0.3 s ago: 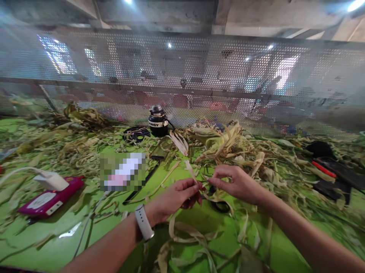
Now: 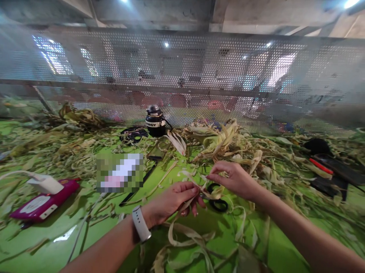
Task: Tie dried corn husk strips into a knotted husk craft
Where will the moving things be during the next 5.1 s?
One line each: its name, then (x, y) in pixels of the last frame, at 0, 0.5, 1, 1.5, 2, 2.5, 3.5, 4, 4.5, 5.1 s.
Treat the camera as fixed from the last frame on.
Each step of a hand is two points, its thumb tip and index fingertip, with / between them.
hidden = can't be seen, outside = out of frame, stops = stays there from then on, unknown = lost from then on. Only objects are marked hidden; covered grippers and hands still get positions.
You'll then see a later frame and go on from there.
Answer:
knotted corn husk strips: (201, 190) (193, 176) (192, 179) (194, 178) (201, 188) (200, 192) (188, 176) (190, 175) (197, 179) (191, 173)
left hand: (204, 189)/(204, 196) (195, 176)/(199, 176) (196, 177)/(195, 178) (200, 182)/(197, 181) (211, 202)/(216, 205) (214, 211)/(206, 226) (190, 174)/(190, 173) (193, 177)/(193, 177) (202, 188)/(202, 180) (194, 178)/(189, 173)
right hand: (207, 176)/(212, 181) (195, 198)/(196, 201) (194, 199)/(200, 204) (195, 194)/(203, 206) (197, 184)/(195, 185) (193, 189)/(194, 196) (189, 195)/(193, 201) (193, 195)/(193, 200) (200, 179)/(203, 184) (200, 182)/(200, 183)

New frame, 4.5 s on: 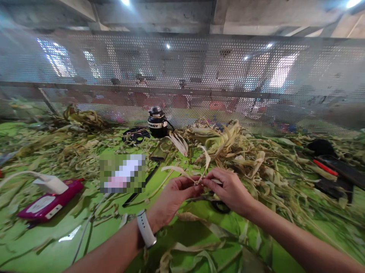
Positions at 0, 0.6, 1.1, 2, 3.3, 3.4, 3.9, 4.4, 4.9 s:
knotted corn husk strips: (200, 180) (194, 174) (196, 179) (194, 175) (192, 177) (192, 177) (193, 177) (194, 178) (199, 182)
left hand: (205, 189)/(204, 181) (196, 179)/(191, 174) (200, 187)/(203, 187) (195, 178)/(192, 175) (193, 175)/(188, 174) (193, 175)/(188, 174) (196, 177)/(193, 174) (199, 179)/(197, 176) (204, 189)/(201, 183)
right hand: (203, 180)/(206, 185) (202, 183)/(203, 184) (204, 183)/(203, 184) (202, 182)/(202, 169) (203, 196)/(194, 192) (203, 196)/(195, 192) (199, 195)/(200, 197) (201, 192)/(201, 194) (205, 178)/(210, 184)

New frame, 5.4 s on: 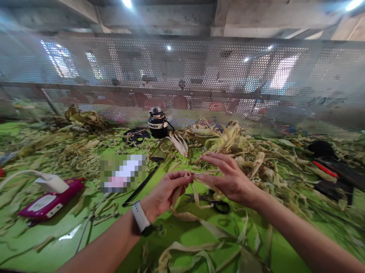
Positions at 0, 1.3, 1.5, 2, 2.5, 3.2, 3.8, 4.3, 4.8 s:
knotted corn husk strips: (189, 177) (201, 185) (199, 186) (196, 183) (196, 187) (202, 187) (208, 194) (216, 218) (197, 183)
left hand: (195, 180)/(192, 177) (202, 186)/(192, 185) (202, 186)/(193, 186) (198, 185)/(190, 184) (197, 192)/(194, 188) (206, 196)/(200, 185) (212, 199)/(212, 200) (223, 228)/(225, 235) (200, 182)/(202, 192)
right hand: (215, 179)/(200, 178) (204, 189)/(206, 201) (202, 191)/(205, 202) (198, 187)/(199, 190) (198, 192)/(198, 183) (204, 183)/(206, 188) (203, 177)/(206, 187) (203, 174)/(200, 181) (206, 176)/(201, 178)

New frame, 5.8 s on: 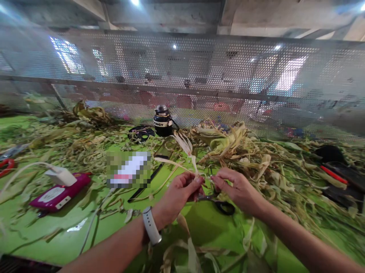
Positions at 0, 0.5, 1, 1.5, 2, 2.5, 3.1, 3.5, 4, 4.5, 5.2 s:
knotted corn husk strips: (198, 174) (209, 189) (211, 194) (202, 175) (204, 179) (202, 175) (202, 177) (197, 172) (206, 184) (198, 172) (196, 174)
left hand: (207, 180)/(204, 184) (215, 190)/(216, 204) (222, 204)/(215, 219) (205, 180)/(201, 172) (210, 183)/(209, 180) (205, 179)/(205, 175) (206, 179)/(206, 182) (198, 173)/(200, 174) (211, 187)/(211, 189) (198, 172)/(201, 169) (197, 173)/(193, 182)
right hand: (210, 178)/(217, 193) (214, 177)/(210, 177) (207, 181)/(205, 181) (198, 197)/(204, 202) (197, 197)/(201, 209) (202, 190)/(207, 203) (206, 181)/(212, 197) (204, 197)/(207, 197) (212, 173)/(211, 184) (203, 186)/(203, 192) (209, 179)/(210, 194)

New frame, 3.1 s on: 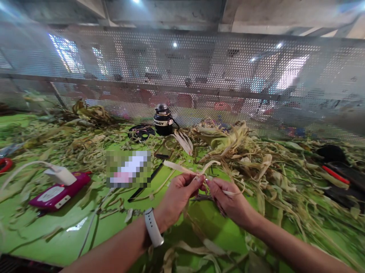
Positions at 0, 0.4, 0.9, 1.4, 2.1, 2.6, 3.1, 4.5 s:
knotted corn husk strips: (202, 177) (197, 171) (207, 184) (199, 172) (197, 174) (204, 183) (205, 178) (206, 179)
left hand: (207, 179)/(206, 182) (199, 173)/(201, 174) (212, 187)/(212, 189) (199, 172)/(202, 168) (198, 173)/(194, 182) (206, 181)/(204, 184) (202, 175)/(206, 174) (211, 186)/(207, 181)
right hand: (207, 181)/(213, 197) (205, 197)/(207, 197) (214, 173)/(212, 184) (204, 186)/(204, 192) (210, 178)/(211, 194) (209, 182)/(211, 197) (212, 178)/(219, 194) (212, 179)/(210, 180)

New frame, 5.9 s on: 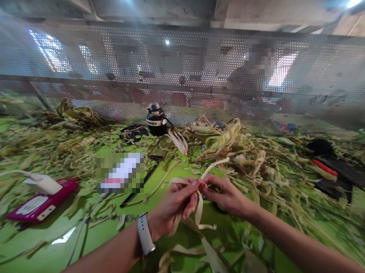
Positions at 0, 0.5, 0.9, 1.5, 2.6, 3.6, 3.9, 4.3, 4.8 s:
knotted corn husk strips: (200, 184) (197, 178) (198, 178) (197, 177) (198, 180) (183, 201) (182, 201) (182, 197) (194, 192)
left hand: (200, 180)/(201, 191) (195, 174)/(199, 180) (201, 183)/(201, 182) (203, 182)/(201, 179) (204, 180)/(201, 184) (205, 210)/(200, 217) (207, 207)/(208, 207) (206, 206)/(209, 206) (207, 193)/(207, 204)
right hand: (202, 189)/(199, 193) (202, 184)/(205, 194) (202, 185)/(204, 198) (207, 182)/(202, 171) (212, 179)/(213, 189) (190, 204)/(181, 195) (193, 205)/(183, 199) (195, 202)/(184, 200) (201, 193)/(193, 189)

